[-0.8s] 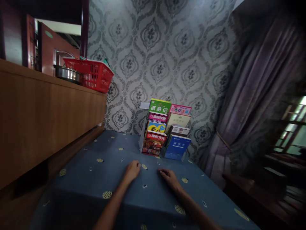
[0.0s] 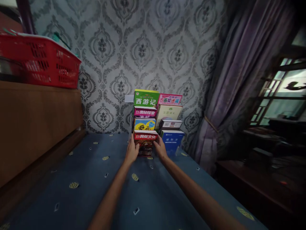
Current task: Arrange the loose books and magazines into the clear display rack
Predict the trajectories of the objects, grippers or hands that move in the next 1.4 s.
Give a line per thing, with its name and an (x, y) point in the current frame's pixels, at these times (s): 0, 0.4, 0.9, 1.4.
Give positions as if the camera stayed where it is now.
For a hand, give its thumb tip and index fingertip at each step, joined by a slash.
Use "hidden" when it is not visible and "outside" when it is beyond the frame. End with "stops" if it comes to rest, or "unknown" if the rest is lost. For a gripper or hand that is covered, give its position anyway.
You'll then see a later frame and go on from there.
left hand: (138, 144)/(132, 134) (138, 142)/(134, 129) (137, 137)/(137, 129) (138, 137)/(135, 127)

